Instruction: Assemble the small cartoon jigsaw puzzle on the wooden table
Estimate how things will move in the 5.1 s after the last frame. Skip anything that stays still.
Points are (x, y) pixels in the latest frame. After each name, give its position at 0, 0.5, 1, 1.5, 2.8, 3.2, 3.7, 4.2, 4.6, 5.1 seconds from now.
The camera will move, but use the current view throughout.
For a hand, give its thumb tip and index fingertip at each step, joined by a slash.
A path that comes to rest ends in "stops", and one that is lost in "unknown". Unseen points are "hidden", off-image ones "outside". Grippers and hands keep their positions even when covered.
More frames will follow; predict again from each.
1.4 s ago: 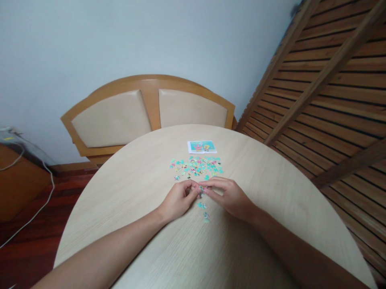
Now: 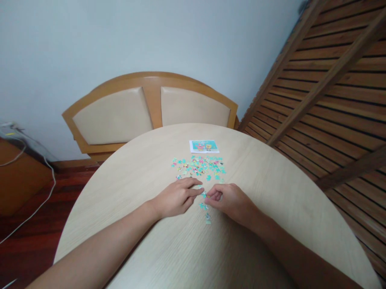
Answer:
teal puzzle piece: (204, 206) (204, 206) (204, 206) (204, 206) (204, 206) (204, 206) (204, 206) (200, 212) (201, 212) (204, 194)
blue-green patterned puzzle piece: (208, 218) (208, 218) (208, 218) (208, 218) (207, 209) stops
left hand: (194, 196)/(208, 193) (194, 196)/(208, 193) (196, 196)/(208, 193) (201, 199)/(209, 193) (202, 199)/(207, 193) (203, 198)/(207, 192) (195, 209)/(199, 203) (198, 209)/(197, 210) (200, 211)/(201, 210) (205, 195)/(200, 193)
right hand: (206, 200)/(207, 200) (204, 203)/(207, 198) (204, 204)/(204, 200) (205, 203)/(206, 196) (210, 213)/(207, 206) (212, 212)/(210, 207) (204, 214)/(205, 207) (205, 213)/(204, 209) (204, 214)/(203, 209) (205, 188)/(203, 184)

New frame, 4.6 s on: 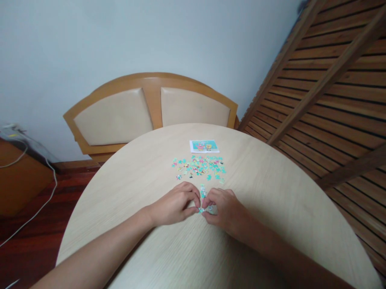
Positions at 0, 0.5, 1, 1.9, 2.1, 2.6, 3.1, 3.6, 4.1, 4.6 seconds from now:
teal puzzle piece: (201, 210) (203, 193) (202, 190) (209, 187) (209, 187) (212, 183) (208, 190) stops
left hand: (200, 210)/(201, 209) (206, 194)/(201, 193) (206, 194)/(200, 192) (201, 206)/(206, 205) stops
right hand: (205, 213)/(204, 209) (205, 187)/(204, 183) (204, 192)/(198, 186) (208, 187)/(206, 185) (208, 187)/(207, 184) (210, 180)/(209, 178) (210, 187)/(204, 185) (211, 188)/(202, 187) (213, 188)/(206, 187) (211, 187)/(205, 186)

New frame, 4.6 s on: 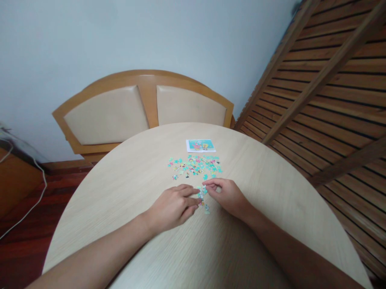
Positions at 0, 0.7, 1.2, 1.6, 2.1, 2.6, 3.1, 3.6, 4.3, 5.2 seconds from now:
right hand: (208, 187)/(201, 185) (205, 193)/(201, 193) (206, 190)/(202, 192) (203, 190)/(201, 191) (204, 194)/(203, 191) (207, 193)/(204, 192) (208, 211)/(207, 203) (206, 211)/(206, 202) (204, 206)/(204, 201) (205, 210)/(206, 202)

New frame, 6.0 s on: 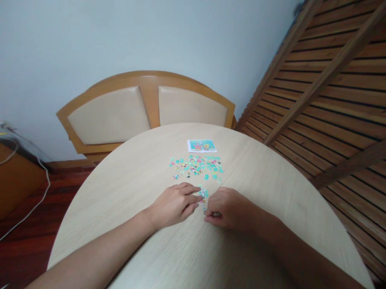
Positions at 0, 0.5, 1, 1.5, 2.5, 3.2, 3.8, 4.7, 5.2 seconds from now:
blue and white puzzle piece: (177, 177) (177, 177) (177, 177) (177, 175) (180, 179) (197, 192) hidden hidden hidden
left hand: (198, 205)/(204, 201) (198, 204)/(204, 201) (196, 201)/(203, 201) (175, 177)/(176, 175) (178, 180)/(180, 180) (200, 194)/(199, 191) (197, 202)/(207, 196) stops
right hand: (207, 218)/(211, 222) (206, 199)/(205, 199) (209, 189)/(205, 179) (213, 182)/(210, 176) (219, 180)/(215, 176) (200, 202)/(196, 196) (211, 198)/(210, 197) (210, 205)/(211, 210) (209, 217)/(207, 210)

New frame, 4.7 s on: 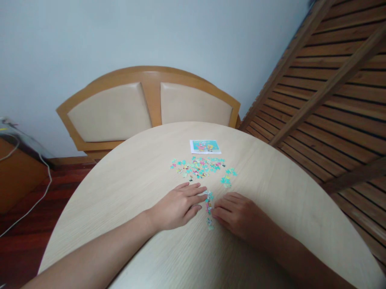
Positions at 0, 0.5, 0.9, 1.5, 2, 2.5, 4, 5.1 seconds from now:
blue-green patterned puzzle piece: (210, 224) (210, 224) (213, 227) (216, 213) (212, 217) stops
left hand: (199, 208)/(211, 198) (200, 208)/(211, 198) (208, 208)/(209, 200) (209, 206)/(208, 200) (209, 206)/(208, 201) (208, 207)/(208, 201) (192, 188)/(196, 184) (204, 208)/(210, 192)
right hand: (214, 213)/(215, 217) (213, 225)/(210, 218) (217, 232)/(214, 223) (217, 220)/(215, 213) (212, 223)/(213, 220) (213, 225)/(218, 223) (218, 185)/(214, 173) (220, 180)/(220, 167)

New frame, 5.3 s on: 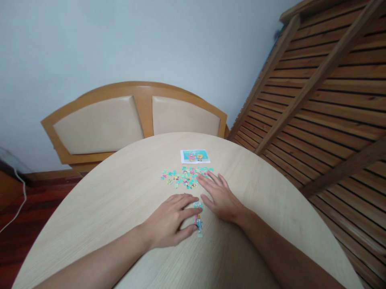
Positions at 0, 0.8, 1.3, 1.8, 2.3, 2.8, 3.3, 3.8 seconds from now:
black and teal puzzle piece: hidden (211, 178) (212, 185) (212, 189) (212, 190) hidden hidden hidden
left hand: (196, 229)/(204, 213) (193, 224)/(201, 217) (194, 228)/(199, 214) (194, 225)/(199, 212) (187, 203)/(186, 188) (186, 206)/(188, 192) (184, 201)/(181, 184) (188, 211)/(192, 194)
right hand: (204, 195)/(197, 180) (211, 187)/(211, 178) (211, 187)/(211, 184) (213, 192)/(211, 186) (207, 192)/(206, 177) (193, 186)/(194, 171) (198, 203)/(194, 187) (205, 202)/(199, 189)

